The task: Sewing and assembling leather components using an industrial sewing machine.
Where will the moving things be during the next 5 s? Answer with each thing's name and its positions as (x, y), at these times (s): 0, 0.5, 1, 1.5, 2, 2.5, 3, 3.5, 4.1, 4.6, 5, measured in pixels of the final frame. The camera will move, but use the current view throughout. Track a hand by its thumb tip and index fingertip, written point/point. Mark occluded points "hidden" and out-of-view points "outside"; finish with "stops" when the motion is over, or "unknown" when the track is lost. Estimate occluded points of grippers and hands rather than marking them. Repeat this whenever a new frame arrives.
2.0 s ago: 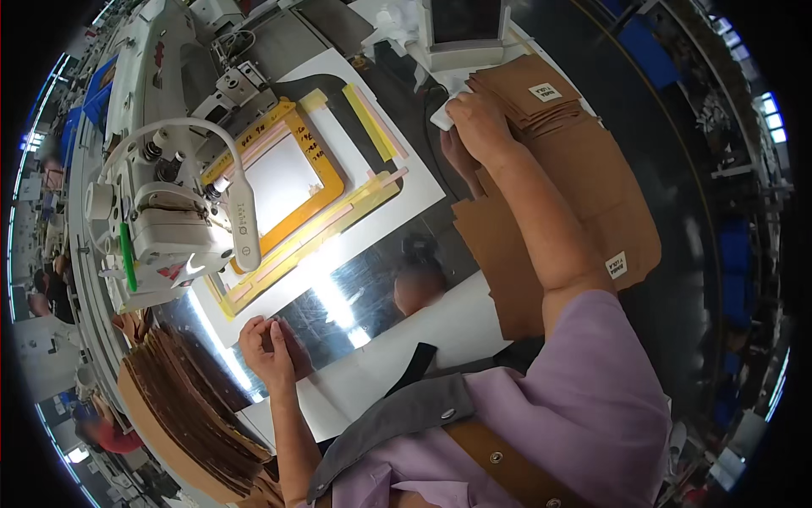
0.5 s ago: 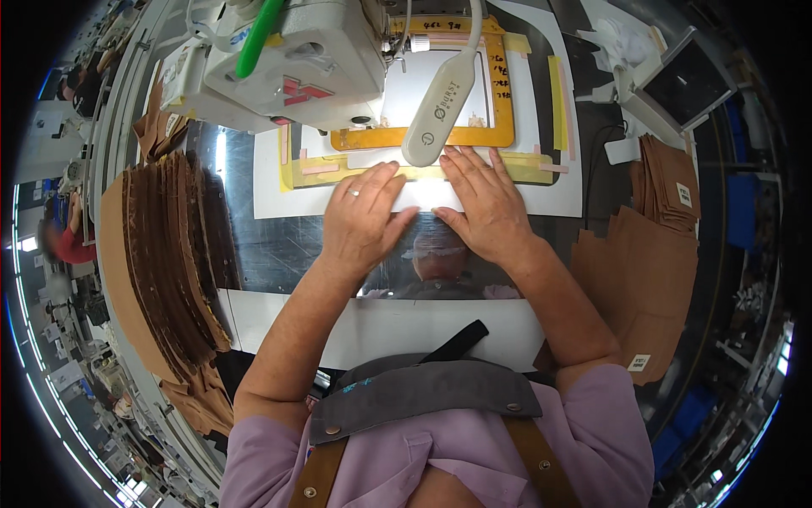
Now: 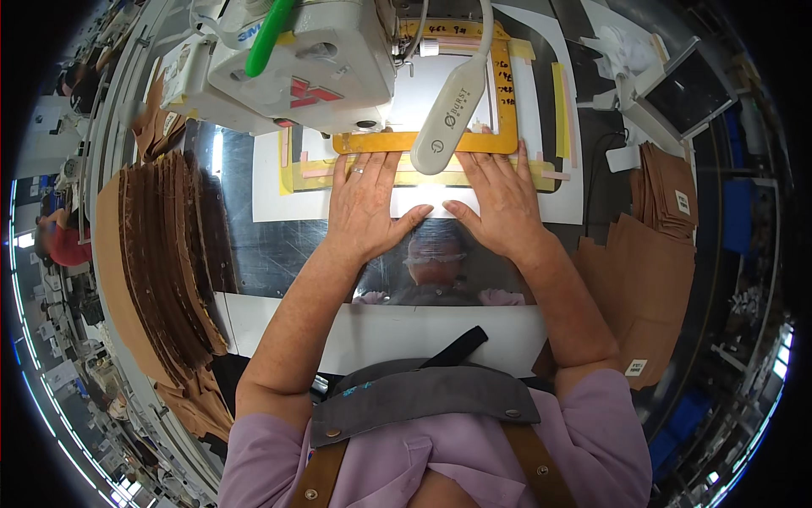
large brown fabric panel: (114, 273) (114, 273) (114, 273) (116, 300) (119, 299) (417, 259) (433, 294) (420, 304) (417, 266) (434, 222) (441, 143)
left hand: (429, 206)/(394, 152) (424, 202)/(385, 150) (405, 186)/(368, 144) (118, 247)/(118, 252) (116, 259)/(118, 258) (421, 338)/(425, 325) (422, 235)/(438, 202) (326, 298)/(328, 280) (320, 194)/(317, 193) (315, 138)/(312, 131) (294, 142)/(290, 136)
right hand: (446, 202)/(463, 150) (454, 195)/(481, 149) (489, 181)/(527, 138) (496, 175)/(522, 138) (482, 230)/(485, 190) (501, 160)/(441, 163) (482, 270)/(473, 239) (523, 302)/(531, 257) (500, 202)/(504, 202) (517, 129)/(526, 136) (502, 47)/(511, 54)

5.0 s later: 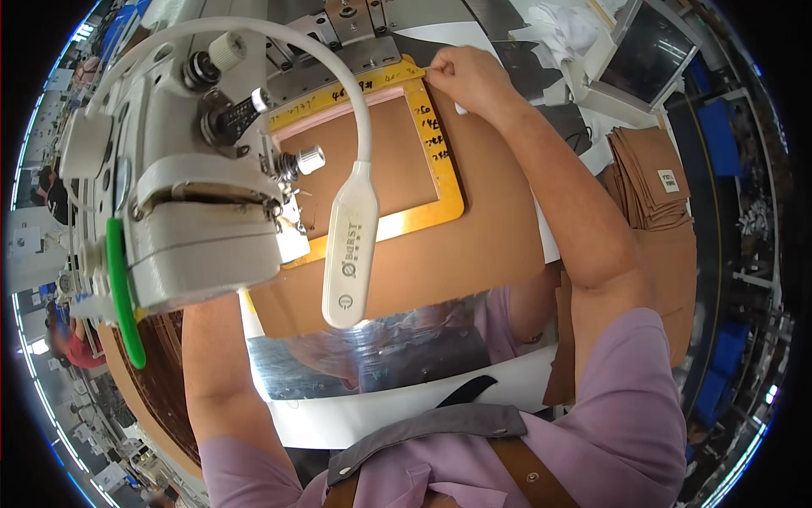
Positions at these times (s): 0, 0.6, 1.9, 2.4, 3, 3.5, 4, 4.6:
large brown fabric panel: (393, 203) (386, 177) (373, 158) stops
left hand: (253, 242)/(248, 236) (234, 272)/(227, 268) (292, 293)/(260, 261) (278, 283)/(250, 257) (275, 272)/(241, 247) (297, 295)/(268, 268) (296, 291)/(259, 266) (295, 296)/(266, 269)
right hand: (424, 77)/(437, 80) (461, 75)/(459, 65) (479, 251)/(483, 197) (478, 244)/(489, 190) (474, 238)/(489, 183) (497, 241)/(506, 195) unknown

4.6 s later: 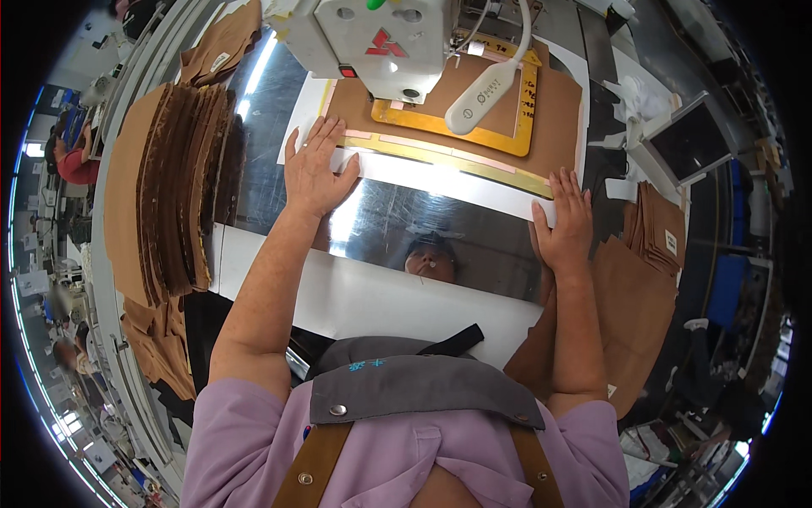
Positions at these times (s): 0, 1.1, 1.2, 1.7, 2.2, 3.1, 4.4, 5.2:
small brown pocket piece with white label: (664, 225) (664, 225) (664, 225) (664, 225) (662, 227) (494, 205) (463, 122) (458, 107)
right hand: (538, 205)/(555, 175) (536, 207)/(554, 179) (535, 208)/(553, 180) (548, 201)/(569, 184) (646, 238)/(648, 242) (473, 154)/(481, 137) (465, 72)/(465, 72) (510, 81)/(518, 85)

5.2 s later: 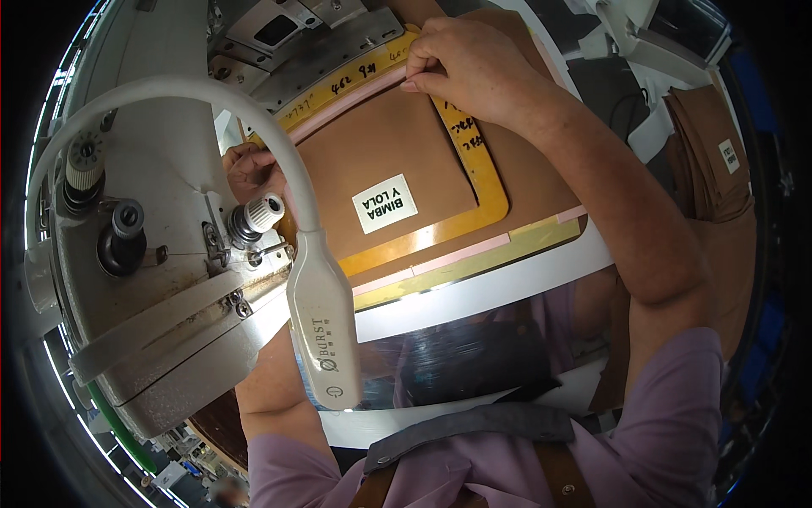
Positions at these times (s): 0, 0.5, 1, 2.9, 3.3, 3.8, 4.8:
small brown pocket piece with white label: (378, 168) (376, 165) (368, 165) (388, 172) (366, 218) (347, 246) (378, 186)
left hand: (284, 155)/(275, 156) (288, 152)/(281, 157) (289, 170)/(281, 149) (367, 274)/(334, 244) (385, 273)/(340, 237) (393, 266)/(353, 233) (391, 262)/(352, 227)
right hand: (407, 85)/(422, 80) (412, 76)/(418, 71) (399, 123)/(398, 113) (363, 219)/(364, 152) (315, 264)/(301, 212) (258, 261)/(243, 221) (295, 193)/(271, 161)

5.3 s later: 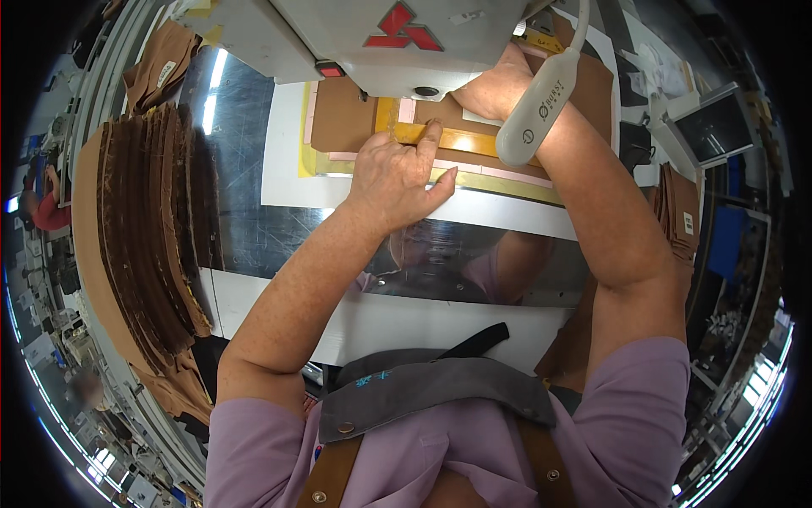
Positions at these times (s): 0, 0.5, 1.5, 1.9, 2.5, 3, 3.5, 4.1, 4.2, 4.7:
small brown pocket piece with white label: (457, 104) (465, 128) (465, 163) (473, 161) (468, 164) (451, 159) (417, 152) (379, 149) (370, 150) (350, 151)
left hand: (447, 171)/(437, 127) (427, 203)/(414, 156) (439, 184)/(434, 138) (442, 179)/(447, 137) (448, 181)/(447, 139) (431, 176)/(435, 129) (392, 168)/(394, 123) (385, 162)/(387, 112) (395, 166)/(402, 114) (396, 163)/(406, 116)
right hand: (438, 68)/(438, 50) (445, 98)/(440, 67) (447, 170)/(448, 122) (480, 177)/(503, 134) (484, 179)/(503, 134) (481, 178)/(498, 132) (450, 177)/(465, 130) (424, 168)/(440, 122) (418, 168)/(434, 120) (413, 175)/(423, 124)

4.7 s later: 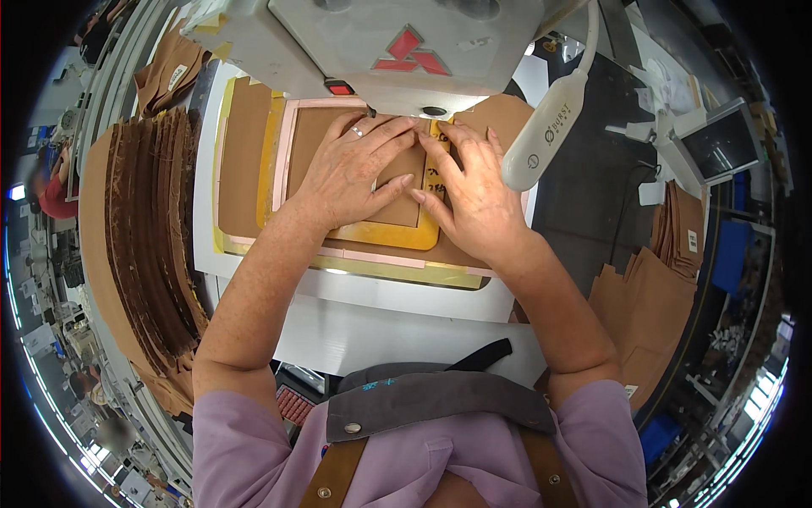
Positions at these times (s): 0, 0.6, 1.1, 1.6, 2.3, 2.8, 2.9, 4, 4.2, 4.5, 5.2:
small brown pocket piece with white label: (358, 165) (356, 165) (354, 166) (353, 166) (356, 164) (358, 149) (359, 141) (368, 104) stops
left hand: (403, 179)/(414, 132) (407, 172)/(420, 131) (412, 170)/(418, 128) (414, 163)/(420, 128) (404, 195)/(418, 152) (410, 177)/(422, 136) (404, 171)/(419, 129) (397, 144)/(400, 118) (391, 144)/(394, 119) (373, 160)/(376, 127) (282, 227)/(261, 202)
right hand: (419, 192)/(430, 141) (428, 238)/(424, 224) (427, 242)/(424, 227) (423, 248)/(421, 225) (421, 245)/(418, 223) (423, 228)/(421, 205) (425, 219)/(424, 197) (451, 142)/(453, 122) (447, 144)/(450, 123) (448, 155)/(451, 129) (536, 143)/(562, 120)

